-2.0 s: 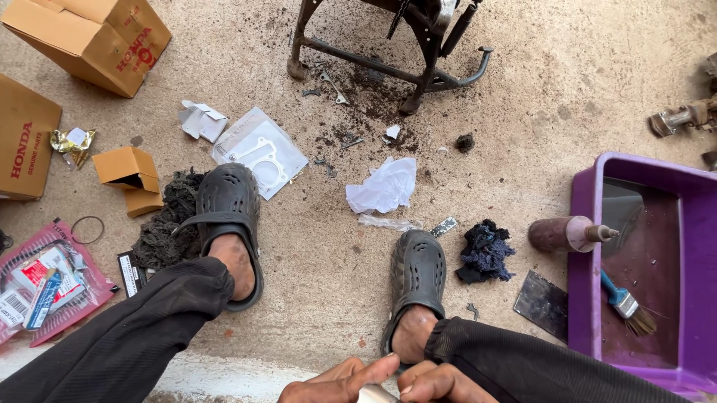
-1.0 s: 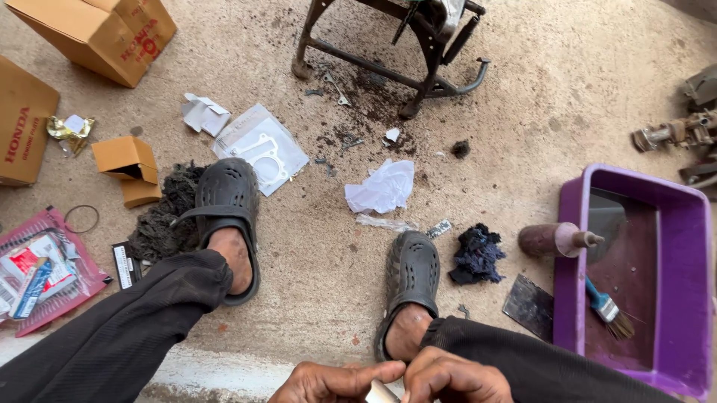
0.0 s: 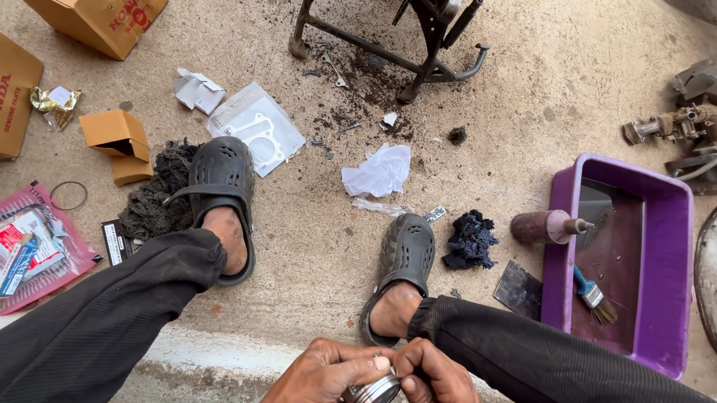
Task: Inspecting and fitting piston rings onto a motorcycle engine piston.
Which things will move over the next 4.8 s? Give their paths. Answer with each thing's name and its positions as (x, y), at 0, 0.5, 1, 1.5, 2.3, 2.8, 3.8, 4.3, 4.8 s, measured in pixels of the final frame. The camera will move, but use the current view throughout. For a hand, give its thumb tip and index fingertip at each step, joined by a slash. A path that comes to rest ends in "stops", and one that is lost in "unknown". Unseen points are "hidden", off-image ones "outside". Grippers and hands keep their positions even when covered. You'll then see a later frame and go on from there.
silver engine piston: (375, 388) (373, 387) (363, 389) (363, 353) (376, 349) (385, 350) (392, 333) (386, 339) (380, 332)
left hand: (375, 363)/(390, 367) (376, 356)/(379, 366) (372, 359)/(376, 356) (357, 308)/(378, 333) (347, 317)/(377, 326) (343, 302)/(391, 318) (378, 339)/(382, 310) (387, 345)/(381, 312) (373, 334)/(374, 304)
right hand: (399, 374)/(406, 371) (394, 368)/(405, 370) (381, 368)/(394, 369) (431, 377)/(432, 374) (406, 340)/(411, 331) (393, 369)/(400, 312) (425, 354)/(426, 307) (411, 361)/(417, 312) (406, 349)/(410, 321)

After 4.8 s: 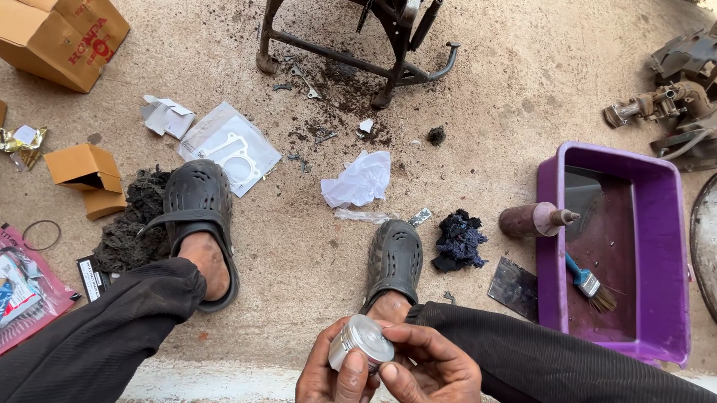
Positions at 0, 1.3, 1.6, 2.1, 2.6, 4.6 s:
silver engine piston: (361, 346) (349, 356) (347, 358) (359, 364) (365, 360) (328, 383)
left hand: (352, 349)/(355, 317) (338, 360)/(334, 328) (361, 370)/(325, 331) (371, 375)/(339, 338) (366, 366)/(345, 323) (281, 376)/(358, 310)
right hand: (387, 362)/(391, 332) (383, 382)/(386, 363) (416, 394)/(432, 347) (441, 367)/(413, 383) (412, 395)/(421, 393) unknown

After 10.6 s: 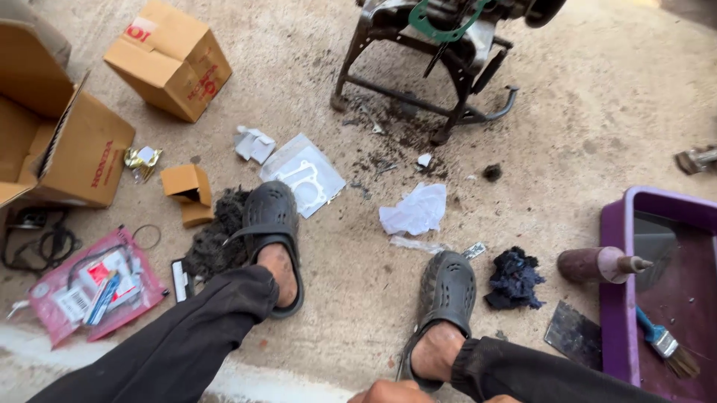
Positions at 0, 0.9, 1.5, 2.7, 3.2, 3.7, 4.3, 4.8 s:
silver engine piston: hidden outside outside outside outside outside (467, 402) (460, 389)

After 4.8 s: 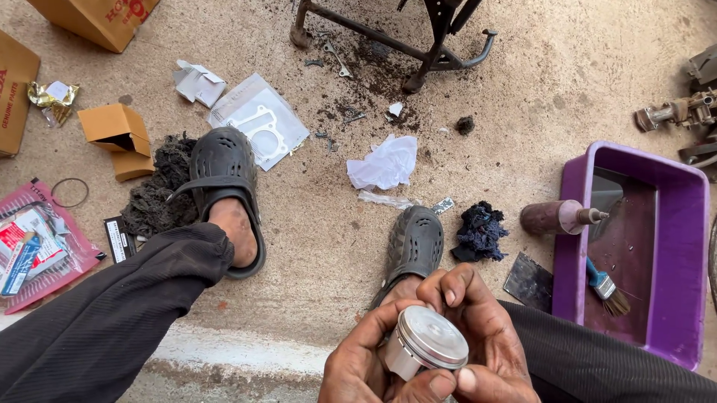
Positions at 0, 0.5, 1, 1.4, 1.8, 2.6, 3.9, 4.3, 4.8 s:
silver engine piston: (426, 344) (428, 344) (417, 338) (421, 347) (342, 304) (408, 323) (401, 317) (406, 318) (408, 319)
thin dark piston ring: hidden hidden hidden hidden (405, 371) (453, 305) (432, 317) (425, 313) (424, 311)
left hand: (439, 367)/(422, 311) (441, 368)/(425, 307) (423, 374)/(404, 300) (410, 367)/(414, 311) (300, 310)/(364, 283) (393, 330)/(405, 298) (403, 328)/(384, 291) (407, 333)/(389, 291) (412, 340)/(394, 294)
right hand: (463, 354)/(449, 293) (465, 359)/(449, 291) (456, 363)/(446, 292) (444, 379)/(429, 285) (425, 366)/(401, 319) (479, 307)/(487, 299) (446, 333)/(463, 317) (450, 332)/(461, 321) (449, 338)/(459, 334)

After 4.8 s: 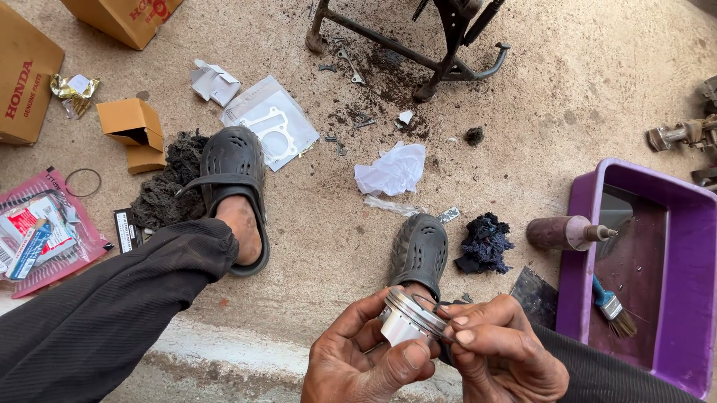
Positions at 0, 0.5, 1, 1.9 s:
thin dark piston ring: (427, 311) (437, 314) (447, 320) (431, 313)
left hand: (414, 340)/(398, 295) (418, 356)/(405, 288) (417, 351)/(403, 289) (418, 350)/(399, 289)
right hand: (451, 340)/(462, 336) (439, 351)/(455, 340) (466, 338)/(485, 334) (443, 338)/(458, 332)

